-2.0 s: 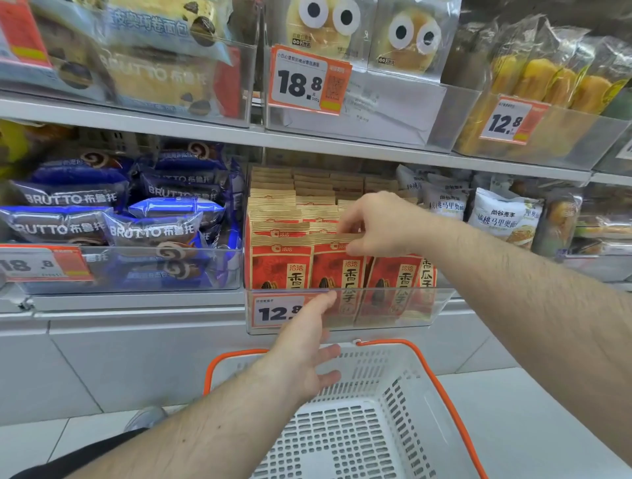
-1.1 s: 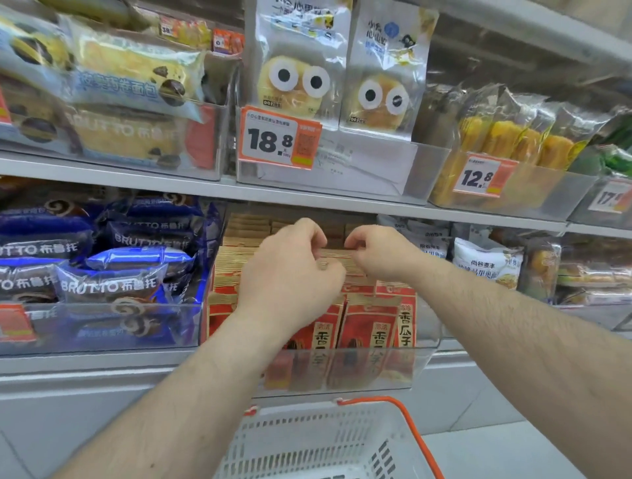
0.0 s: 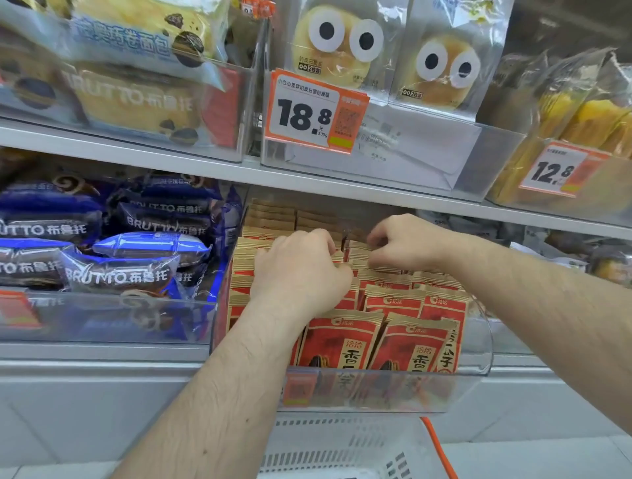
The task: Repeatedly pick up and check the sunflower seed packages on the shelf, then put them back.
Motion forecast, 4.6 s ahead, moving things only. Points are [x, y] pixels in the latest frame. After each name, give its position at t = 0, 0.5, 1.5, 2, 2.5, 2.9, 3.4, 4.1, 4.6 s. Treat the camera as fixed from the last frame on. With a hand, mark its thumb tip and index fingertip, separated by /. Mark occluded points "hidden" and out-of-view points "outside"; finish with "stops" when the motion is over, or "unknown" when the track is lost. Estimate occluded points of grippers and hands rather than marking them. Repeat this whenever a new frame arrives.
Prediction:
red and tan sunflower seed packet: hidden [367, 269] [395, 232] [391, 349] [390, 469] outside [400, 472] [390, 424] [387, 413]
left hand: [348, 260]/[334, 242] [347, 258]/[336, 243] [372, 245]/[362, 205] [407, 222]/[431, 232] [388, 357]/[405, 365] [384, 366]/[403, 370] [383, 355]/[403, 360] [371, 351]/[383, 348] [371, 356]/[384, 356]
right hand: [366, 259]/[372, 260] [364, 274]/[381, 287] [431, 215]/[407, 205] [465, 241]/[429, 211] [431, 375]/[421, 391] [445, 382]/[426, 404] [447, 373]/[417, 388] [422, 396]/[403, 407] [418, 407]/[398, 411]

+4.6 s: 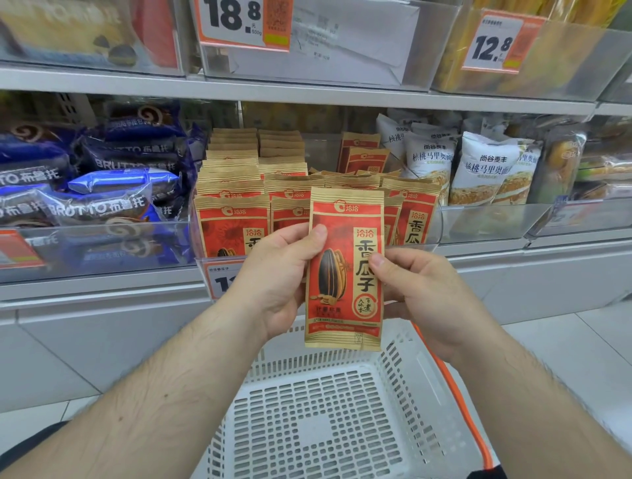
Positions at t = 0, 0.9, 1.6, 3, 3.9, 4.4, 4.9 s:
red and tan sunflower seed packet: [345, 270] [350, 277] [364, 323] [351, 301] [357, 321] [347, 301] [359, 273]
left hand: [326, 228]/[339, 229] [377, 267]/[361, 250] [378, 281]/[390, 309] [351, 274]/[378, 260] [341, 242]/[370, 254] [322, 227]/[351, 240] [344, 250]/[359, 244]
right hand: [367, 259]/[353, 268] [345, 330]/[350, 279] [375, 262]/[361, 287] [352, 311]/[361, 288] [394, 250]/[374, 276] [366, 290]/[357, 297] [379, 331]/[359, 275]

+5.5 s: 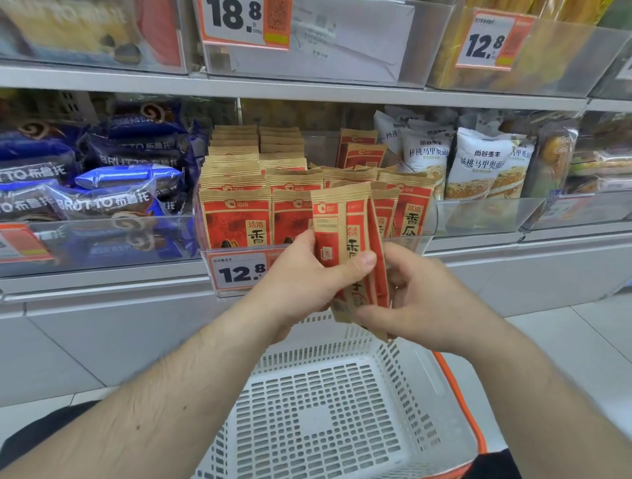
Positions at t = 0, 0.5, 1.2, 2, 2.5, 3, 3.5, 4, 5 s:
red and tan sunflower seed packet: [351, 259] [360, 297] [362, 290] [350, 275] [350, 280] [353, 271] [361, 269] [401, 109] [328, 156]
left hand: [375, 252]/[357, 235] [380, 280]/[384, 262] [362, 253]/[370, 262] [348, 237]/[353, 253] [341, 242]/[361, 243] [324, 230]/[344, 231] [345, 221]/[362, 218] [290, 158]/[281, 134] [295, 158]/[284, 151]
right hand: [351, 313]/[345, 257] [373, 254]/[376, 281] [366, 286]/[380, 299] [363, 330]/[369, 340] [347, 308]/[358, 268] [355, 283]/[364, 264] [379, 259]/[378, 254] [413, 115]/[414, 112] [337, 129]/[333, 131]

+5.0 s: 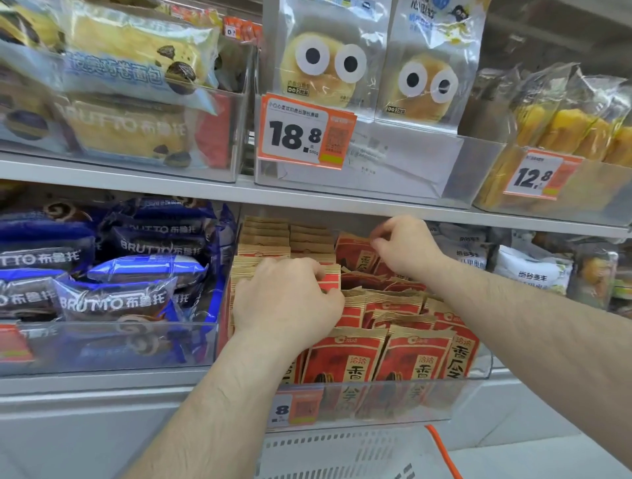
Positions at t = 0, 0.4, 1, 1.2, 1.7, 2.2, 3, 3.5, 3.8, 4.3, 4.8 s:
red and tan sunflower seed packet: [359, 256] [348, 245] stops
red and tan sunflower seed packet: hidden [358, 274] [355, 271] [360, 272] [387, 271] [480, 309] outside outside outside outside outside
left hand: [339, 280]/[323, 264] [340, 280]/[325, 263] [341, 279]/[327, 264] [340, 284]/[326, 268] [340, 284]/[329, 262] [367, 246]/[348, 194] [373, 357]/[387, 364] [383, 379]/[396, 384] [376, 373]/[386, 368] [383, 391]/[398, 389] [400, 418]/[401, 388]
right hand: [375, 235]/[369, 235] [351, 240]/[356, 233] [361, 256]/[350, 250] [370, 256]/[355, 257] [406, 233]/[392, 233] [481, 212]/[465, 209] [435, 366]/[415, 392] [449, 376]/[428, 410] [437, 385]/[420, 423] [440, 388]/[424, 411] [438, 407]/[424, 417]

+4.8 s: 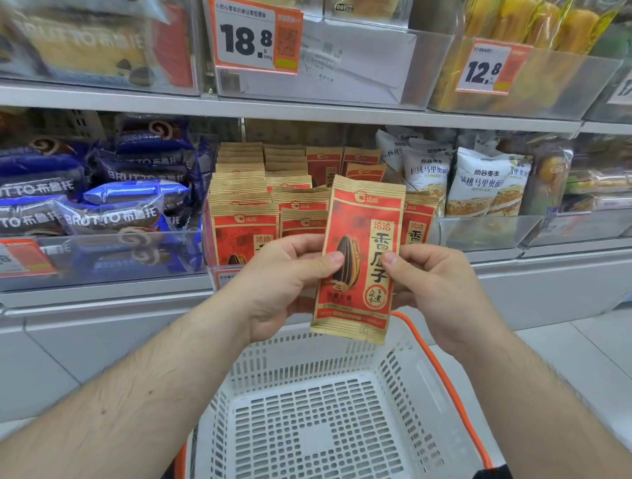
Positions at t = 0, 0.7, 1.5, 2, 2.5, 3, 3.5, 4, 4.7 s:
red and tan sunflower seed packet: [358, 259] [357, 253] [356, 314] [364, 329] [342, 276] [348, 278] [344, 292] [344, 290] [354, 310]
left hand: [344, 256]/[351, 246] [337, 253]/[342, 235] [378, 295]/[382, 258] [369, 285]/[389, 288] [343, 238]/[350, 229] [340, 238]/[350, 235] [346, 262]/[360, 247] [340, 250]/[358, 235] [335, 237]/[364, 243]
right hand: [381, 257]/[370, 266] [360, 301]/[360, 262] [371, 260]/[369, 288] [376, 261]/[366, 285] [361, 329]/[374, 334] [358, 327]/[367, 350] [364, 327]/[371, 333] [354, 298]/[337, 279] [391, 252]/[377, 276]

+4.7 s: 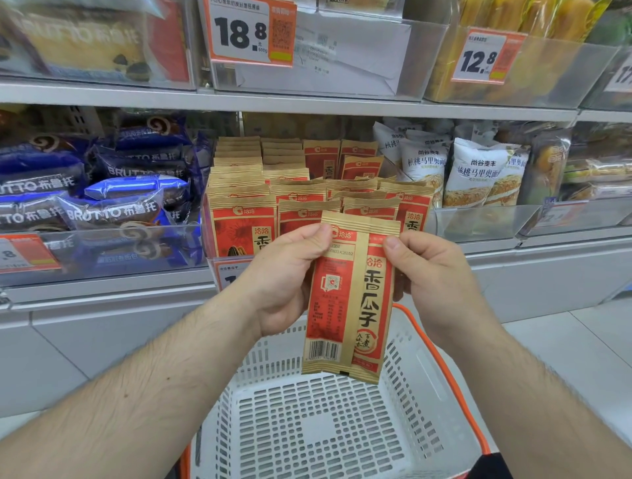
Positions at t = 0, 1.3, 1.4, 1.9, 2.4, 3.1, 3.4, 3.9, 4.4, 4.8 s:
red and tan sunflower seed packet: [351, 297] [358, 243] [357, 245] [347, 274] [360, 320] [353, 287] [354, 281] [352, 283] [348, 283] [343, 280]
left hand: [332, 227]/[360, 233] [337, 230]/[354, 226] [336, 230]/[354, 226] [372, 273]/[360, 249] [370, 273]/[382, 267] [345, 240]/[358, 240] [340, 233]/[350, 241] [344, 241]/[353, 242] [337, 217]/[355, 235] [316, 218]/[344, 229]
right hand: [386, 241]/[373, 264] [373, 282]/[359, 267] [382, 283]/[358, 268] [345, 292]/[362, 286] [362, 254]/[362, 281] [367, 315]/[390, 327] [373, 334]/[378, 350] [368, 317]/[381, 326] [344, 283]/[341, 274] [347, 282]/[353, 271]

